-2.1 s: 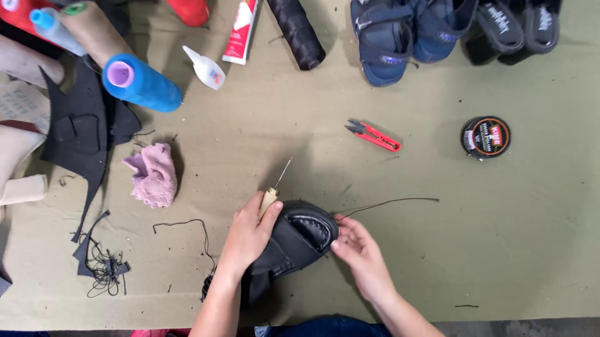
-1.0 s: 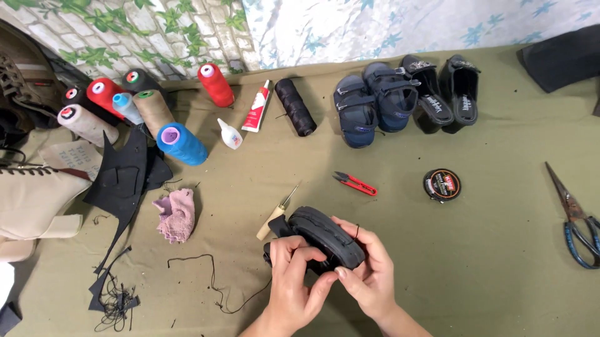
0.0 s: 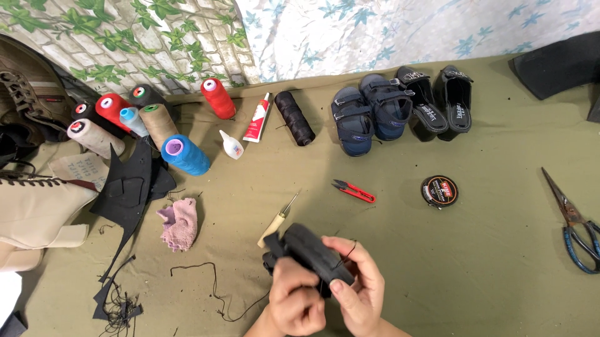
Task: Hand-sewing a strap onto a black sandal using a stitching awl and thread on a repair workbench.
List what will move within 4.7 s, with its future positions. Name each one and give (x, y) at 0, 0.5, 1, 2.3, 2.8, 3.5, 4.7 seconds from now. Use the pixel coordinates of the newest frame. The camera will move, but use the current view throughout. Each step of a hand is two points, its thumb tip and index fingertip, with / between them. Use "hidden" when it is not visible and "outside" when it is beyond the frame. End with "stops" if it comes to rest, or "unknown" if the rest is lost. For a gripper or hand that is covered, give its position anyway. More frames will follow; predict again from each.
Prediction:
black sandal: (309, 256) (307, 254) (304, 254) (318, 244) (317, 226) (312, 213) (295, 310)
black sewing thread: (352, 249) (376, 264) (378, 266) (389, 228) (403, 225) hidden (336, 221)
left hand: (322, 306)/(317, 301) (315, 301)/(313, 298) (307, 298)/(303, 296) (295, 255)/(294, 220) (294, 244)/(291, 223) (286, 230)/(291, 217) (271, 315)/(266, 293)
right hand: (335, 283)/(332, 243) (364, 274)/(348, 275) (370, 270)/(356, 281) (397, 224)/(386, 239) (466, 244)/(458, 251) (431, 270)/(420, 280) (353, 252)/(333, 244)

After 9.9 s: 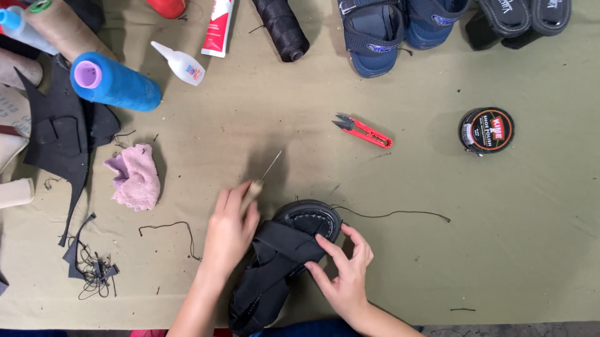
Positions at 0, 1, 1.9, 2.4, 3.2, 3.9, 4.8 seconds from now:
wooden-handled stitching awl: (256, 186) (290, 263) (290, 263) (294, 259) (301, 251) (303, 249) (287, 283)
left hand: (252, 206)/(250, 183) (288, 264)/(288, 238) (290, 262)/(292, 237) (294, 258)/(299, 234) (306, 242)/(304, 223) (309, 241)/(307, 222) (291, 285)/(291, 261)
right hand: (309, 261)/(318, 239) (308, 250)/(319, 234) (312, 246)/(319, 235) (316, 238)/(322, 232) (323, 242)/(323, 237) (324, 240)/(323, 237) (342, 260)/(333, 240)

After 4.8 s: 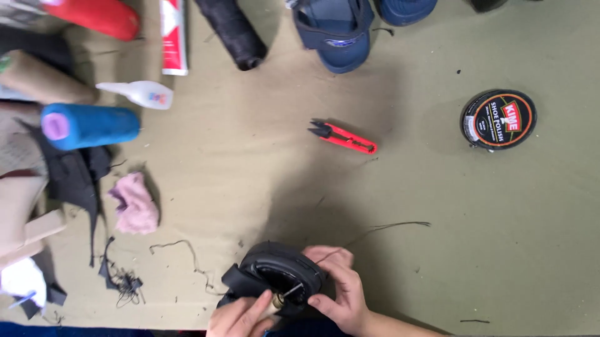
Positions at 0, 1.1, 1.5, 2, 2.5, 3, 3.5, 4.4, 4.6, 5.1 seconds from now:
black sandal: (272, 279) (259, 317) (284, 275) (287, 261) (287, 258) (248, 298) (255, 304) stops
wooden-handled stitching awl: (277, 301) outside (294, 283) (298, 264) (301, 260) (254, 305) (272, 308) (277, 307) stops
black sewing thread: (384, 227) (384, 227) (384, 227) (384, 227) (384, 227) (341, 235) (336, 237) (340, 244) stops
left hand: (273, 311)/(268, 291) outside/(261, 330) (289, 301)/(289, 275) (294, 283)/(293, 256) (297, 277)/(298, 253) (246, 327)/(249, 298) (264, 325)/(265, 298) (270, 325)/(271, 298) stops
right hand: (310, 298)/(308, 269) (300, 322)/(296, 292) (329, 295)/(331, 273) (309, 270)/(324, 249) (314, 270)/(330, 251) (314, 289)/(306, 270) (340, 267)/(331, 267) (325, 270)/(338, 258) (325, 273)/(336, 263) (329, 266)/(335, 256)

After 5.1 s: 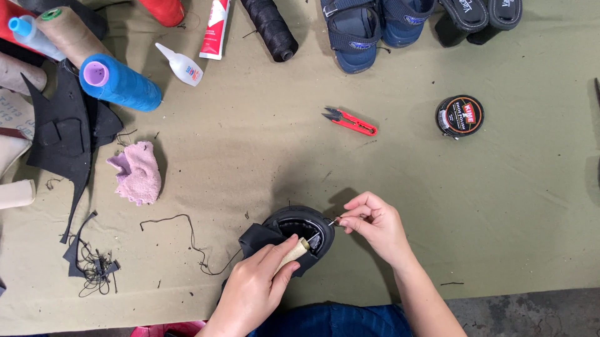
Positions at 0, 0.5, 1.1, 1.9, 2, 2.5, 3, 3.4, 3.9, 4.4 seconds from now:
black sandal: (281, 245) (283, 243) (298, 233) (297, 202) (291, 184) (251, 190) (241, 190) stops
wooden-handled stitching awl: (301, 246) (302, 244) (310, 221) (307, 204) (304, 195) (257, 206) (253, 200) (250, 213) (253, 223) (254, 223)
black sewing thread: (338, 219) (336, 221) (338, 190) (338, 152) (336, 136) (284, 150) (272, 146) (273, 148) stops
left hand: (295, 264)/(296, 238) (297, 261)/(296, 237) (304, 238)/(303, 213) (298, 233)/(292, 198) (296, 226)/(284, 190) (256, 230)/(275, 219) (259, 215)/(258, 205) (248, 229)/(263, 237) (248, 242)/(272, 243) (252, 242)/(269, 250)
right hand: (342, 220)/(347, 211) (342, 226)/(345, 221) (348, 199)/(339, 194) (327, 189)/(339, 156) (324, 169)/(336, 142) (271, 178)/(280, 154) (259, 175)/(273, 145) (262, 175)/(273, 145) stops

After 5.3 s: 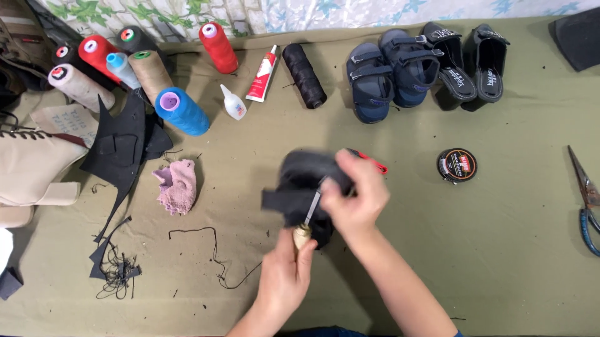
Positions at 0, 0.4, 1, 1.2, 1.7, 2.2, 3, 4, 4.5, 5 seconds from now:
black sandal: (305, 192) (340, 187) (327, 247) (328, 246) (330, 236) (327, 237) (329, 237) (327, 240) (329, 237) (333, 236)
wooden-handled stitching awl: (303, 233) (320, 232) (309, 237) (313, 233) (309, 236) (311, 235) (313, 233) (297, 213) (327, 222) (327, 224)
black sewing thread: (341, 180) (355, 182) (347, 211) (348, 212) (362, 201) (361, 202) (363, 201) (362, 200) (370, 203) (377, 206)
left hand: (309, 245)/(300, 241) (325, 243)/(320, 247) (312, 246)/(297, 247) (315, 243)/(301, 243) (315, 244)/(293, 246) (318, 242)/(296, 243) (319, 240)/(296, 242) (308, 213)/(307, 212) (321, 225)/(318, 223) (316, 229)/(318, 224)
right hand: (330, 179)/(342, 159) (373, 174)/(394, 159) (357, 222)/(362, 211) (356, 223)/(357, 212) (358, 220)/(356, 215) (351, 217)/(351, 215) (351, 218)/(358, 215) (368, 208)/(359, 192) (388, 198)/(389, 207) (421, 189)/(423, 201)

